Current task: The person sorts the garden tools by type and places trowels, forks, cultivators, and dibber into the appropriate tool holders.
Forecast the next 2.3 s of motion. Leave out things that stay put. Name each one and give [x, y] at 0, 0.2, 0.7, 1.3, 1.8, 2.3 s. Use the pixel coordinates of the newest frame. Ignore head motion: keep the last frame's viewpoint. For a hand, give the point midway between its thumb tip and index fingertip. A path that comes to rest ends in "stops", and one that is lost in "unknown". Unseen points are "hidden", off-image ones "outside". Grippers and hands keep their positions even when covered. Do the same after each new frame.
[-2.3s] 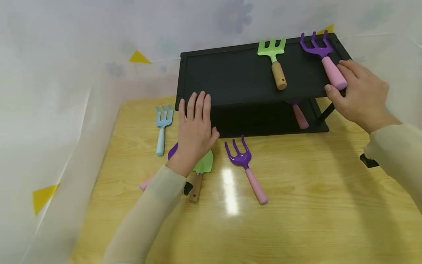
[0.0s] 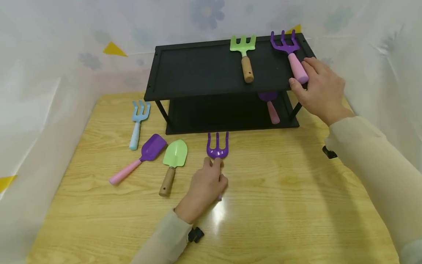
purple hand rake with pink handle: [218, 161] [216, 160] [213, 156] [204, 134] [198, 98] [199, 78]
left hand: [223, 171] [221, 170] [217, 166] [207, 147] [203, 110] [205, 90]

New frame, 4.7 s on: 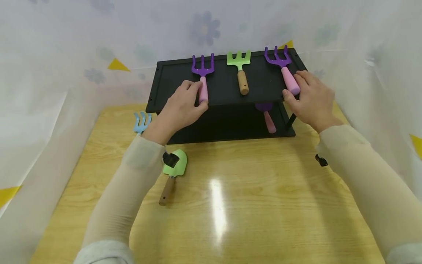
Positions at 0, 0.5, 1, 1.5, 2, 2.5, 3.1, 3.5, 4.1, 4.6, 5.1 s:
green trowel with wooden handle: [172, 175] [172, 175] [172, 175] [172, 175] [172, 175] [172, 175] [172, 175] [173, 175] [181, 172] [187, 166] [196, 159]
left hand: [206, 89] [205, 93] [192, 111] [171, 131] [170, 152] [171, 165] [177, 178] [179, 180] [184, 176] [191, 171] [201, 163]

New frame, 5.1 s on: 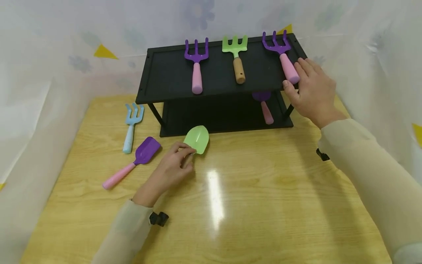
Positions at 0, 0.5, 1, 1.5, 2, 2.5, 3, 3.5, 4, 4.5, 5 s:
green trowel with wooden handle: [191, 153] [208, 141] [221, 135] [228, 131] [229, 130] [228, 130] [228, 129] [227, 124] [226, 117] [226, 109] [226, 105]
left hand: [196, 157] [212, 147] [226, 138] [234, 131] [232, 130] [232, 150] [236, 161] [236, 151] [232, 142] [232, 135] [234, 129]

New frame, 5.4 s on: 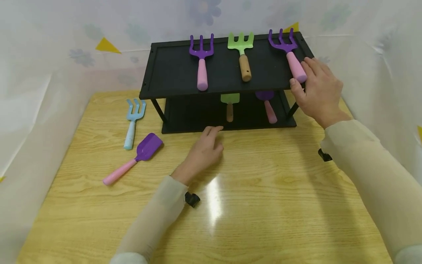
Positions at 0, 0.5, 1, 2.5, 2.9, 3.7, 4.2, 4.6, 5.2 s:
purple shovel with pink handle: [135, 160] [135, 160] [136, 160] [151, 157] [162, 152] [181, 134] [185, 130] stops
left hand: [224, 134] [184, 143] [143, 152] [153, 158] [164, 153] [185, 134] [187, 136] [182, 146] [181, 160]

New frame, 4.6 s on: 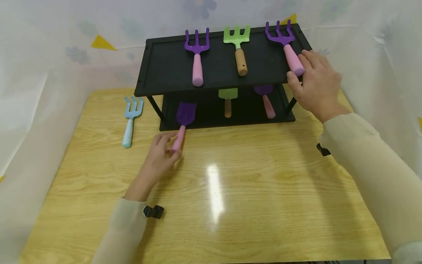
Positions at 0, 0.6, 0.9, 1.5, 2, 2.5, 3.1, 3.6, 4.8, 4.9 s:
purple shovel with pink handle: [183, 126] [183, 126] [183, 126] [186, 113] [189, 104] stops
light blue hand rake: [131, 121] [131, 121] [131, 121] [131, 121] [131, 121] [131, 121] [131, 121] [131, 121] [136, 127] [137, 129]
left hand: [180, 143] [179, 156] [181, 154] [187, 141] [193, 132] [195, 132] [170, 142] [149, 143] [141, 137] [142, 137]

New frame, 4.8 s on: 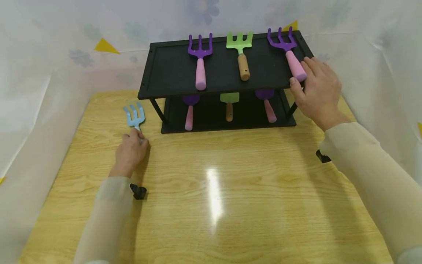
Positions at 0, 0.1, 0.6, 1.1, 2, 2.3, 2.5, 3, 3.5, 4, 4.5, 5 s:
light blue hand rake: [138, 129] [139, 131] [138, 132] [134, 124] [125, 101] [129, 93] [137, 90] [153, 89] [155, 87] [156, 86] [160, 75] [166, 67]
left hand: [143, 139] [144, 140] [141, 137] [135, 131] [126, 114] [131, 107] [136, 104] [145, 99] [149, 104] [146, 121] [151, 107] [161, 96]

